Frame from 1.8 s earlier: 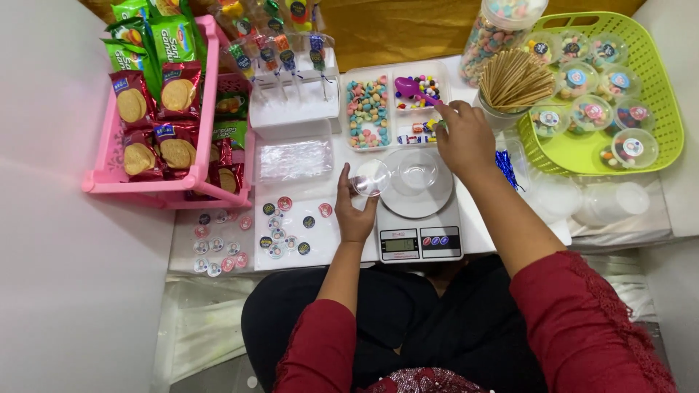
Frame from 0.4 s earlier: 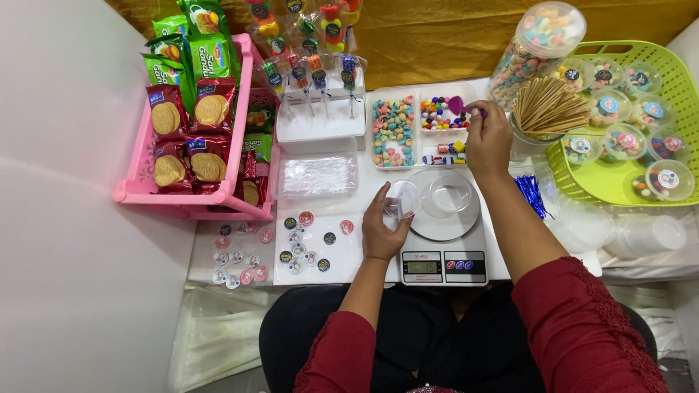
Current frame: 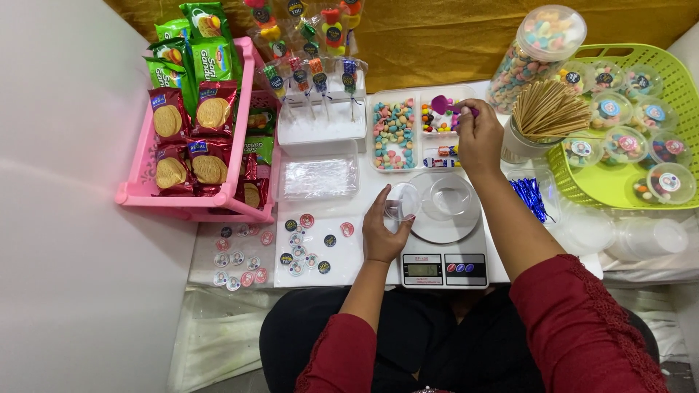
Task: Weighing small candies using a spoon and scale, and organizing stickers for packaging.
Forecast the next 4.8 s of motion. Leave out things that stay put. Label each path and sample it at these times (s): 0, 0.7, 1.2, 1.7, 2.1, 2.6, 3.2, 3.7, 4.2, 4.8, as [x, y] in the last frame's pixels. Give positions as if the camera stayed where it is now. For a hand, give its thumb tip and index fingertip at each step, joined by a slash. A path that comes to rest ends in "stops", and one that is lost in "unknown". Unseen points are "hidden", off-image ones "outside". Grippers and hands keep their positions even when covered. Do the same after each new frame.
purple plastic spoon: [449, 106] [438, 105] [438, 103] [445, 111] [451, 117] [478, 170] [493, 133] [460, 112] [449, 117] [451, 115]
small orange candy: hidden hidden hidden hidden hidden [439, 168] [442, 213] stops
right hand: [467, 110]/[457, 109] [457, 106]/[446, 105] [456, 100]/[448, 101] [478, 119]/[471, 113] [494, 130]/[485, 123] [535, 164]/[527, 162] [514, 133]/[505, 132] [477, 118]/[467, 117] [468, 117]/[458, 117] [487, 121]/[479, 116]

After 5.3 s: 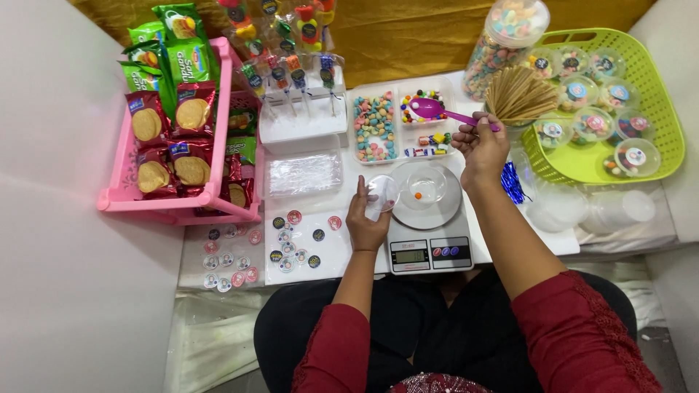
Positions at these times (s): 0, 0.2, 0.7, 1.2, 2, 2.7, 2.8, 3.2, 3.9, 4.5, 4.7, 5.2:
purple plastic spoon: [443, 112] [456, 132] [454, 182] [458, 102] [426, 96] [415, 95] [415, 94] [424, 102] [456, 161] [461, 121] [431, 114] [427, 96]
small white candy: [416, 106] [424, 128] [425, 182] [424, 179] [424, 179] [424, 179] [424, 179] [424, 179] hidden hidden hidden hidden
small yellow candy: hidden hidden hidden hidden hidden hidden hidden [403, 96] [423, 158] [416, 190] stops
right hand: [486, 119]/[479, 116] [507, 136]/[499, 133] [489, 180]/[481, 182] [481, 104]/[472, 103] [443, 96]/[435, 96] [433, 93]/[425, 94] [437, 94]/[428, 92] [462, 110]/[455, 105] [508, 157]/[500, 156] [492, 125]/[482, 125] [446, 113]/[439, 113] [445, 92]/[437, 93]

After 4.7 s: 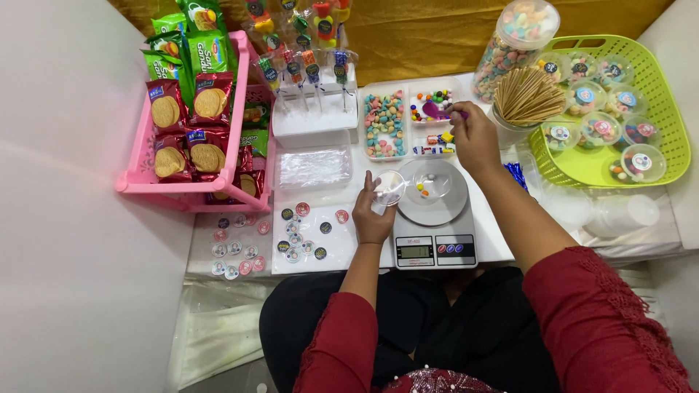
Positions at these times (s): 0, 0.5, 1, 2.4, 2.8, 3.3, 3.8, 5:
purple plastic spoon: [440, 112] [437, 96] [434, 98] [469, 152] [466, 182] [460, 188] [447, 194] [456, 111]
left hand: [396, 197]/[368, 172] [398, 196]/[373, 171] [400, 196]/[386, 187] [401, 199]/[371, 173] [401, 200]/[370, 174] [400, 201]/[369, 176] [399, 201]/[372, 177] [399, 201]/[380, 180]
right hand: [455, 112]/[449, 112] [455, 92]/[447, 93] [464, 101]/[456, 97] [518, 160]/[512, 157] [510, 188]/[502, 186] [487, 197]/[477, 196] [463, 205]/[455, 205] [462, 119]/[460, 116]

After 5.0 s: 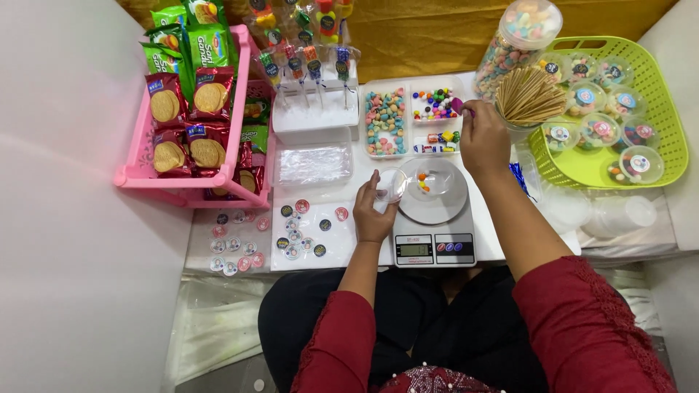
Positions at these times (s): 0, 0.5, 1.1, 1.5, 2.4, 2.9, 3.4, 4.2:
purple plastic spoon: [459, 106] [435, 102] [436, 100] [436, 104] [467, 122] [484, 174] [474, 194] [460, 160]
right hand: [465, 113]/[462, 111] [449, 103]/[444, 102] [445, 103]/[441, 103] [462, 103]/[455, 100] [513, 133]/[506, 128] [538, 181]/[530, 178] [500, 199]/[489, 201] [460, 159]/[459, 162]

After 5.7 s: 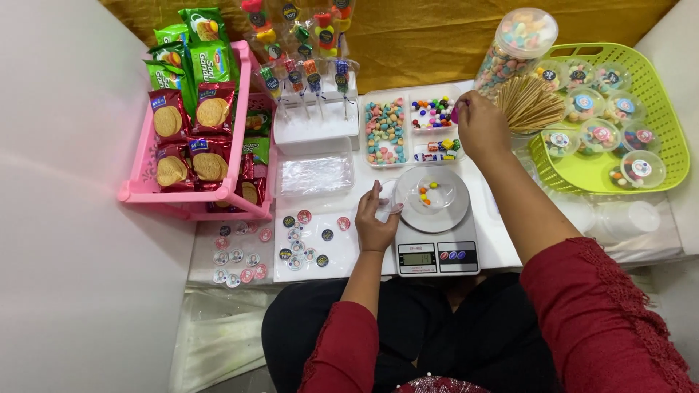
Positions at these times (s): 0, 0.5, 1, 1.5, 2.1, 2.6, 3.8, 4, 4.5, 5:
purple plastic spoon: [458, 111] [446, 113] [446, 119] [455, 124] [478, 178] [459, 195] [455, 190] [471, 141] [442, 109] [443, 114]
right hand: [462, 106]/[460, 107] [475, 110]/[467, 108] [478, 122]/[472, 118] [496, 135]/[489, 130] [534, 178]/[526, 176] [482, 196]/[472, 199] [476, 192]/[468, 195] [500, 141]/[488, 144] [463, 105]/[455, 107] [479, 119]/[472, 114]

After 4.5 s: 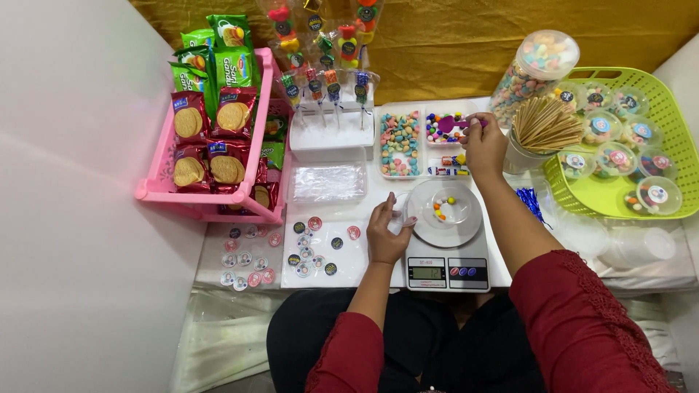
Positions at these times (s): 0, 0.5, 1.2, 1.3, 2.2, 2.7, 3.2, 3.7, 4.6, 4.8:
purple plastic spoon: [455, 123] [456, 128] [475, 143] [480, 154] [485, 218] [470, 221] [467, 221] stops
right hand: [477, 121]/[469, 122] [491, 134]/[485, 130] [521, 155]/[515, 150] [532, 166]/[524, 161] [518, 228]/[509, 227] [490, 229]/[483, 229] [484, 231]/[478, 230] [480, 235]/[473, 236] stops

